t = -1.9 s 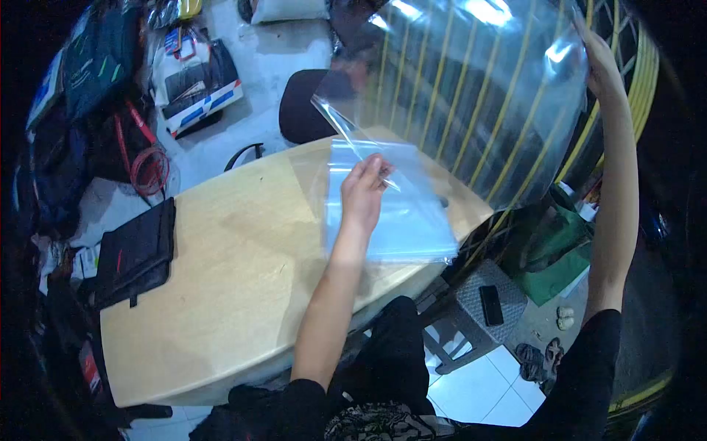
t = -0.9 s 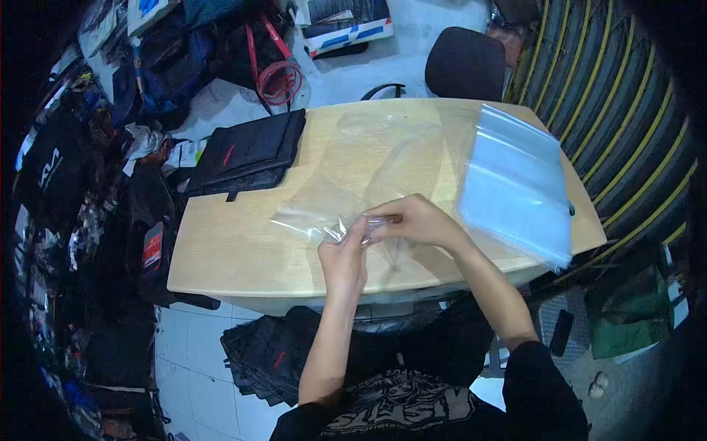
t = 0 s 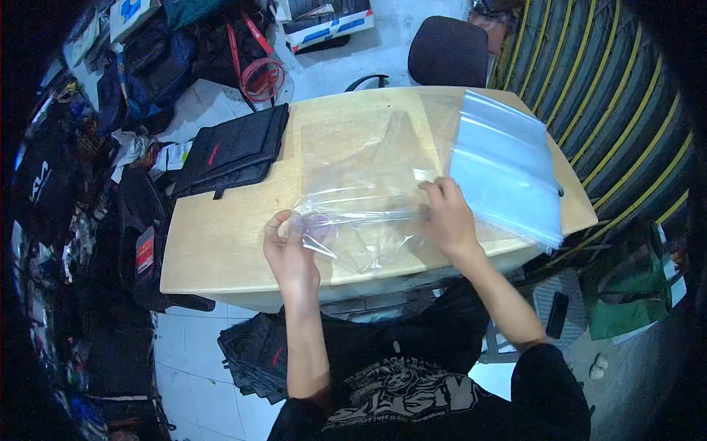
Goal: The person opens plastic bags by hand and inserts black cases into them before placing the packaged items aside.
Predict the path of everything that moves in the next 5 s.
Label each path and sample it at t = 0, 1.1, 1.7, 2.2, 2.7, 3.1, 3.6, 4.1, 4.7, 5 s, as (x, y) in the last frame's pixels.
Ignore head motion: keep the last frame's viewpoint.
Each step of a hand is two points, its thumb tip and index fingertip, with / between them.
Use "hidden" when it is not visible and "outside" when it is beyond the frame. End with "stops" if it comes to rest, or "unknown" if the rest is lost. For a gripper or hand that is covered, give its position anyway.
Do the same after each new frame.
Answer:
clear plastic bag: (365, 193) (392, 182) (414, 164) (434, 167) (426, 154) (428, 159) (402, 162) (416, 169) (416, 164) (410, 157)
left hand: (300, 214)/(299, 207) (362, 209)/(368, 180) (424, 175)/(424, 153) (448, 230)/(463, 203) (435, 235)/(454, 199) (441, 229)/(454, 192) (418, 227)/(428, 200) (379, 203)/(394, 173) (426, 173)/(413, 160) (419, 165)/(407, 159)
right hand: (427, 212)/(422, 186) (428, 185)/(435, 165) (412, 183)/(414, 161) (419, 84)/(422, 91) (409, 79)/(429, 81) (376, 149)/(389, 127) (380, 122)/(408, 88) (427, 143)/(428, 136) (397, 213)/(400, 177) (396, 215)/(400, 190)

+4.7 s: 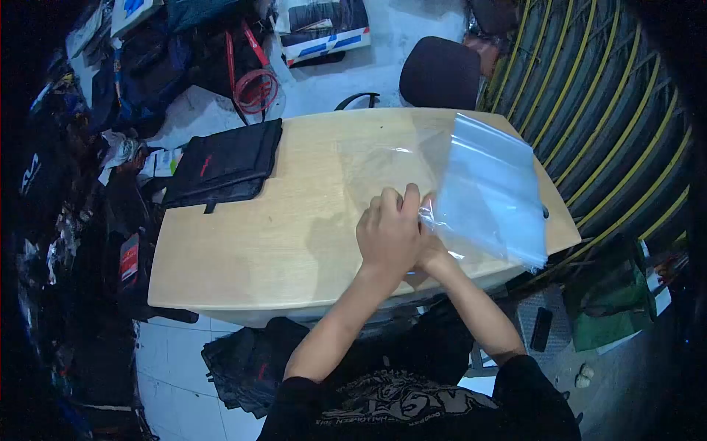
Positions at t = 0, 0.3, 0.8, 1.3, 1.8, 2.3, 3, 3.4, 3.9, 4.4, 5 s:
clear plastic bag: (409, 187) (403, 181) (377, 167) (375, 184) (369, 187) stops
black ViewSonic case: (224, 163) (224, 163) (224, 163) (224, 163) (223, 163) (220, 240) (220, 281) (218, 288) (242, 284) (263, 270) (282, 255)
left hand: (424, 202)/(413, 189) (417, 193)/(406, 188) (375, 180)/(368, 175) (353, 225)/(329, 177) (231, 198)/(234, 162) (204, 299)/(204, 275) (203, 330)/(204, 326) (229, 338)/(219, 326) (297, 383)/(296, 354) (210, 311)/(183, 275) (229, 298)/(195, 273)
right hand: (391, 237)/(395, 202) (390, 239)/(393, 213) (371, 243)/(375, 222) (384, 262)/(378, 235) (383, 301)/(377, 284) (317, 318)/(301, 311) (241, 238)/(258, 227) (279, 269)/(294, 266) (314, 298)/(303, 265) (324, 225)/(302, 175) (357, 258)/(368, 212)

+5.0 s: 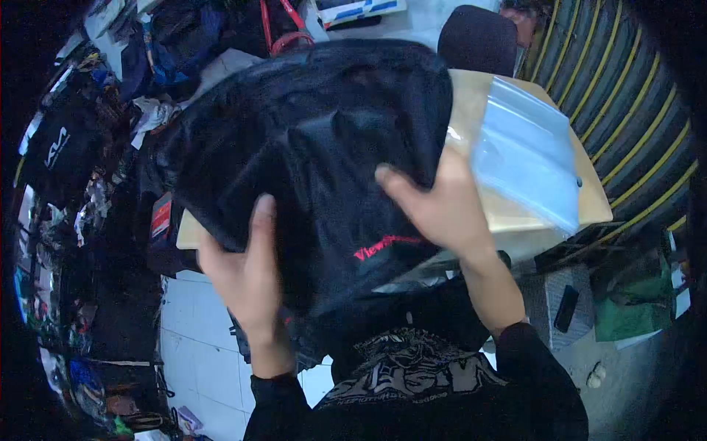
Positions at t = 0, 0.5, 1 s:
black ViewSonic case: (315, 171) (353, 146) (335, 110)
left hand: (255, 197)/(225, 177) (283, 203)/(260, 176) (356, 205)/(314, 165)
right hand: (390, 164)/(402, 125) (456, 185)/(445, 125) (388, 171)/(415, 122)

